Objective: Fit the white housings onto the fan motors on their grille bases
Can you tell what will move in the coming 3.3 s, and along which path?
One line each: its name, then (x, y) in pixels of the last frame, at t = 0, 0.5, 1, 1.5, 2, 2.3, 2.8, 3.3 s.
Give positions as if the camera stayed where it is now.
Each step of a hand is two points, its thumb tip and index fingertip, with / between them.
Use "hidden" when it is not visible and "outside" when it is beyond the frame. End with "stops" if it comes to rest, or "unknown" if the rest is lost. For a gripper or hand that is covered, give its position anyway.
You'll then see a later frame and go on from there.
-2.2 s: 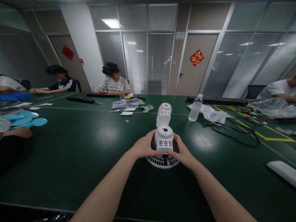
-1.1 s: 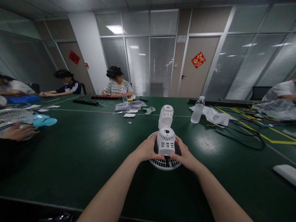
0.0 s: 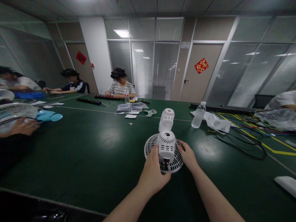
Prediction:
white fan grille with motor: (164, 155) (163, 154) (164, 156) (166, 157) (115, 153) (80, 152) (85, 154) (81, 157)
white vented motor housing: (166, 145) (165, 145) (163, 144) (160, 142) (106, 142) (68, 144) (73, 146) (67, 150)
left hand: (168, 170)/(156, 144) (171, 160)/(154, 140) (168, 158)/(151, 139) (162, 155)/(148, 140) (112, 153)/(91, 146) (79, 154)/(46, 152) (84, 154)/(52, 152) (79, 159)/(42, 156)
right hand: (178, 145)/(176, 140) (178, 146)/(177, 141) (179, 147)/(179, 145) (186, 145)/(184, 146) (185, 146)/(183, 147) (184, 146)/(182, 147) stops

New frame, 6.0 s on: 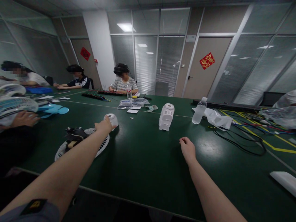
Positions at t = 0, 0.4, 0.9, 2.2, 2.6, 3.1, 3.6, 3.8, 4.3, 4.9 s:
white fan grille with motor: (82, 144) (82, 144) (84, 145) (152, 148) (159, 150) (163, 151) stops
left hand: (116, 125)/(106, 116) (117, 122)/(114, 112) (80, 143)/(67, 137) (150, 150)/(142, 137) (160, 159)/(154, 143) (155, 138)/(154, 135) (174, 119)/(163, 106) (174, 117)/(162, 106) (169, 114)/(159, 103) (171, 113)/(159, 101)
right hand: (181, 139)/(179, 141) (181, 139)/(179, 141) (180, 140)/(179, 141) (177, 138)/(176, 141) (175, 140)/(174, 140) (176, 140)/(175, 139) (176, 139)/(175, 139) (175, 139)/(175, 139) stops

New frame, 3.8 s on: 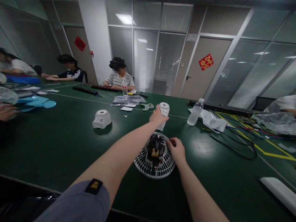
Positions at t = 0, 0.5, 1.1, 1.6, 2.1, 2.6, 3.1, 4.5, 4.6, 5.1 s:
white fan grille with motor: (155, 154) (155, 154) (155, 154) (158, 158) (156, 153) (155, 144) stops
white vented motor housing: (164, 110) (160, 107) (161, 105) (151, 136) (157, 143) (156, 132) stops
left hand: (169, 118)/(158, 105) (164, 114)/(154, 102) (166, 113)/(155, 100) (158, 151)/(140, 128) (163, 157)/(148, 133) (161, 143)/(148, 124) (154, 144)/(148, 120) (152, 143)/(150, 123) stops
right hand: (168, 141)/(169, 141) (167, 140)/(169, 141) (167, 140)/(169, 141) (167, 140)/(169, 142) (170, 141)/(171, 140) (166, 143)/(167, 133) (159, 144)/(165, 129) stops

